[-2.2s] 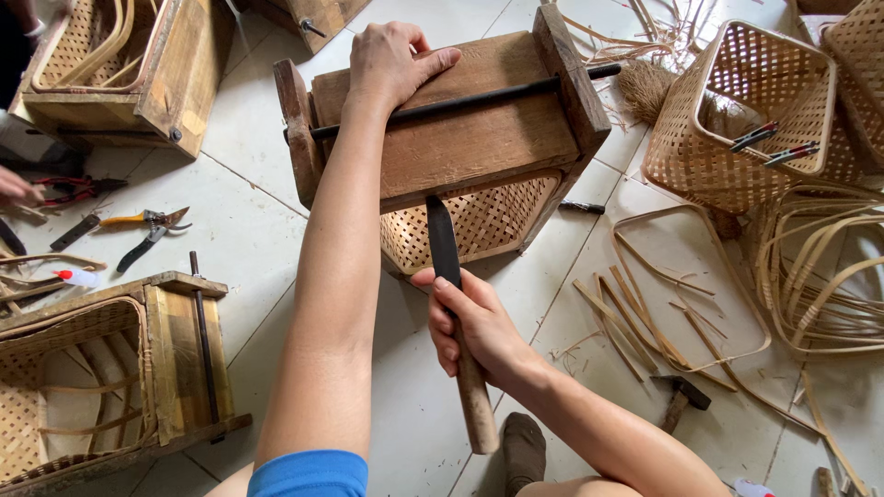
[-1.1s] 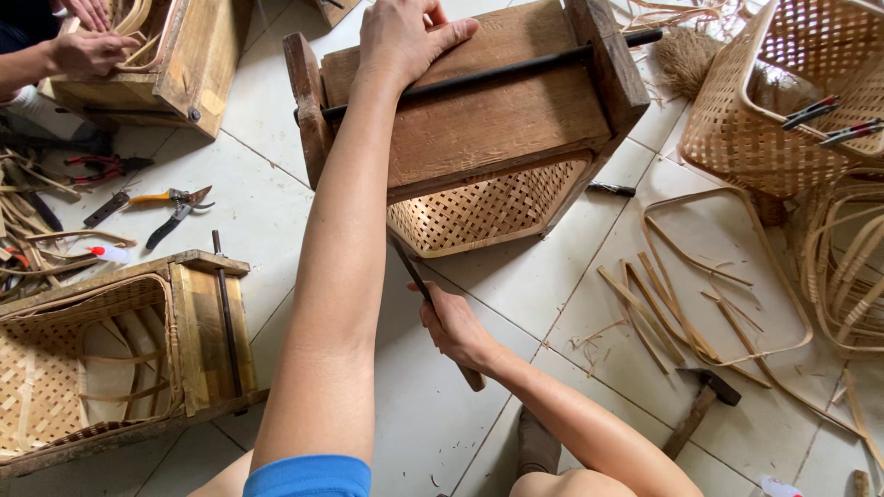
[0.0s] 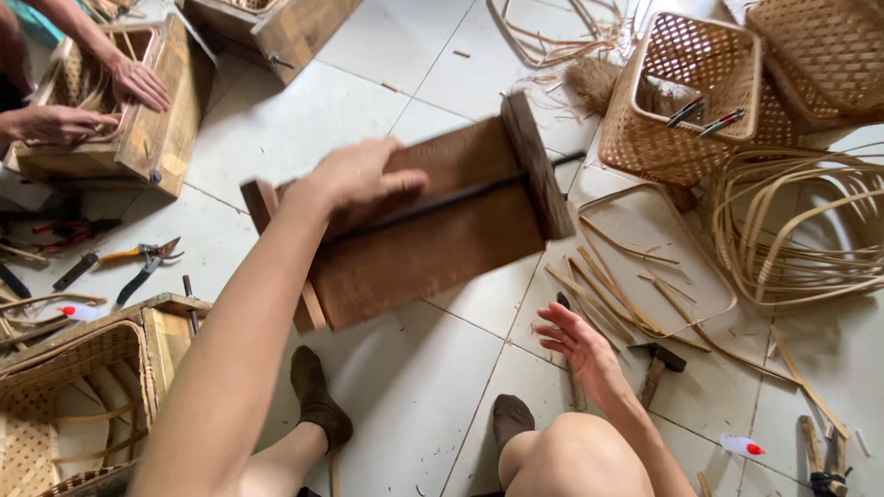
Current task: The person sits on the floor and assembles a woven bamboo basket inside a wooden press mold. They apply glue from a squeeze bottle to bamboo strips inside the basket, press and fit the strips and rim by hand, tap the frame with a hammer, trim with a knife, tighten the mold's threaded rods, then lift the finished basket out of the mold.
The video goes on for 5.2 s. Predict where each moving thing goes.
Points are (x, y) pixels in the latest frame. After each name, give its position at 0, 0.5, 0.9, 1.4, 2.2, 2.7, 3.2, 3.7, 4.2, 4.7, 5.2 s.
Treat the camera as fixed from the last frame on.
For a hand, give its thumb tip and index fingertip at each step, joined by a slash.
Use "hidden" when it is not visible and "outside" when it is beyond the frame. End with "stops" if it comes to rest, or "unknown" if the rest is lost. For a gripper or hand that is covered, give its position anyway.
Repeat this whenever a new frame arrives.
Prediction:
reddish-brown wooden press mold with threaded rods: (412, 221) (468, 344) (448, 306) (436, 272) (432, 271) (433, 269) (426, 271) (429, 273) stops
rectangular woven bamboo basket: (430, 248) (450, 286) (446, 296) (439, 270) (433, 269) (433, 266) (427, 273) stops
left hand: (425, 179)/(399, 149) (494, 393)/(475, 333) (465, 416)/(469, 374) (449, 338)/(428, 300) (380, 314)/(369, 283) (483, 347)/(473, 317) (490, 371)/(481, 356) (485, 374)/(481, 357) (489, 372)/(488, 358) (496, 367)/(493, 355) (484, 345)/(480, 320)
right hand: (580, 321)/(552, 305) (625, 388)/(582, 378) (560, 373)/(531, 371) (529, 363)/(514, 368) (512, 297)/(506, 251) (553, 367)/(556, 371) (544, 356)/(534, 354) (545, 357)/(531, 357) (515, 393)/(530, 336) (523, 391)/(533, 343) (541, 391)/(542, 339)

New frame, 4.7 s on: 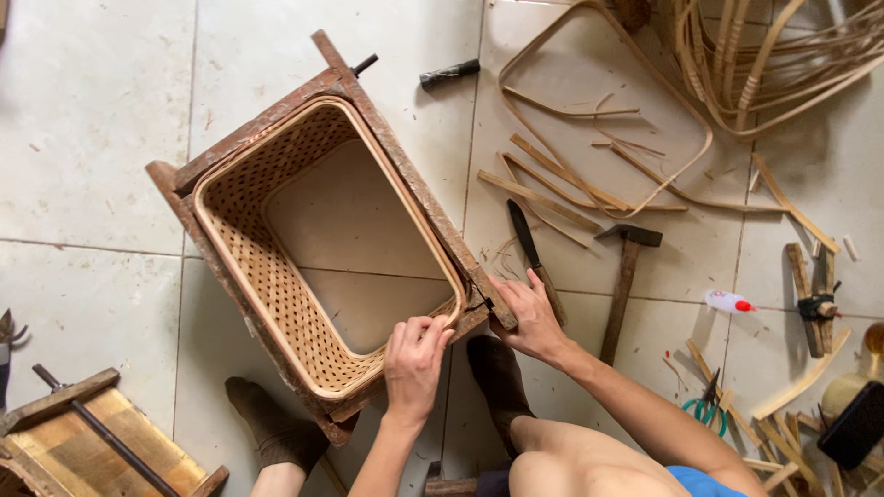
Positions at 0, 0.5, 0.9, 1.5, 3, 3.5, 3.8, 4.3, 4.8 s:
reddish-brown wooden press mold with threaded rods: (329, 246) (337, 240) (337, 238) (339, 238) (337, 252) (340, 261) stops
rectangular woven bamboo basket: (329, 248) (334, 244) (333, 242) (333, 239) (329, 256) (333, 272) (326, 261) stops
left hand: (450, 332)/(443, 318) (427, 311)/(412, 285) (296, 316)/(250, 288) (292, 319)/(246, 285) (258, 333)/(250, 307) (211, 309)/(223, 293) (178, 173)/(181, 178) (187, 188)/(194, 190) (185, 184)/(189, 197)
right hand: (492, 327)/(488, 273) (512, 324)/(497, 266) (437, 229)/(420, 176) (444, 225)/(413, 176) (511, 298)/(513, 292) (514, 326)/(513, 313) (388, 102)/(381, 80) (368, 98)/(359, 88) (355, 71)/(358, 78)

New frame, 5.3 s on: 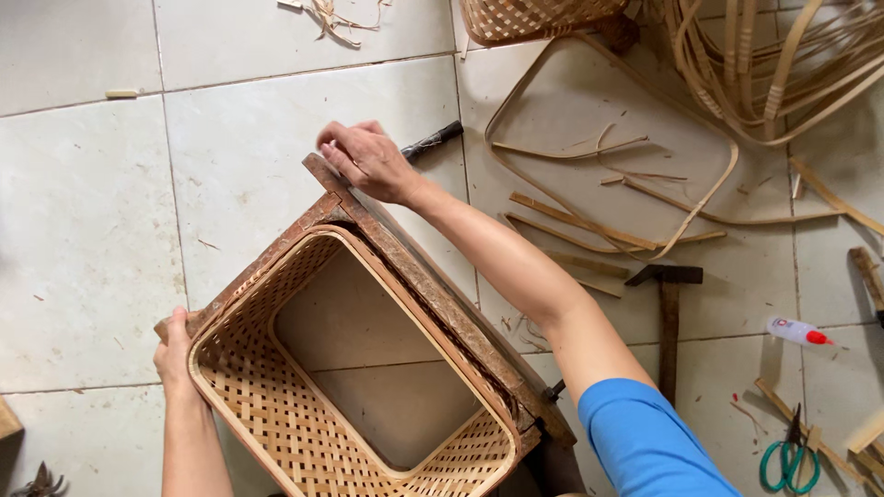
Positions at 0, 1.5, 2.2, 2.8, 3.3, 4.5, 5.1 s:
reddish-brown wooden press mold with threaded rods: (362, 352) (369, 358) (385, 396) stops
rectangular woven bamboo basket: (352, 366) (356, 374) (367, 404) (359, 433) (351, 443) (242, 476) (295, 435)
left hand: (179, 315)/(197, 323) (176, 312)/(193, 316) (320, 448)/(266, 434) (323, 466)/(259, 450) (321, 474)/(272, 437) outside outside/(216, 482)
right hand: (334, 154)/(335, 151) (303, 175)/(310, 170) (480, 382)/(465, 317) (492, 386)/(448, 322) (490, 396)/(445, 331) (453, 336)/(421, 261) (453, 319)/(431, 259)

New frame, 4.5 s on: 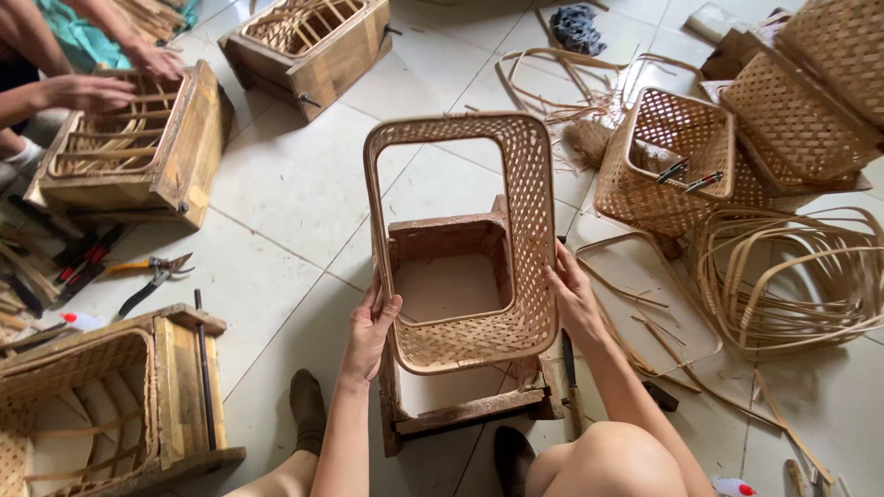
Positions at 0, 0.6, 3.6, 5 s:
rectangular woven bamboo basket: (463, 243) (465, 261) outside outside
right hand: (546, 269)/(549, 237) (538, 279)/(540, 253) (842, 435)/(882, 424) (484, 436)/(466, 414)

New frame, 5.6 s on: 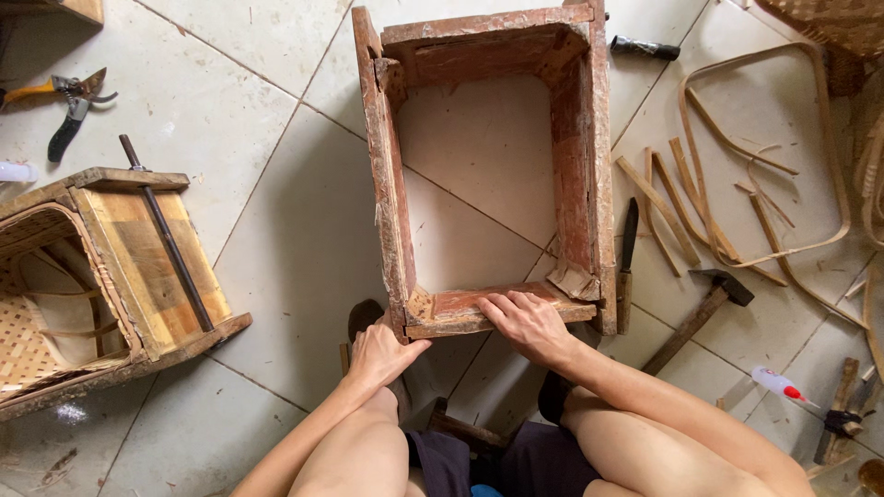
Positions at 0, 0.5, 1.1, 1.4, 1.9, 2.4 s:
reddish-brown wooden press mold with threaded rods: (486, 177) (482, 179) (466, 186) (461, 226) (485, 241) (480, 238)
left hand: (426, 342)/(405, 315) (423, 345)/(398, 318) (412, 349)/(397, 331) (401, 401)/(387, 393) (335, 75)/(329, 83) (357, 62)/(379, 90)
right hand: (501, 320)/(484, 295) (513, 334)/(498, 287) (572, 332)/(603, 268) (580, 386)/(582, 320) (518, 135)/(513, 74) (440, 99)/(439, 92)

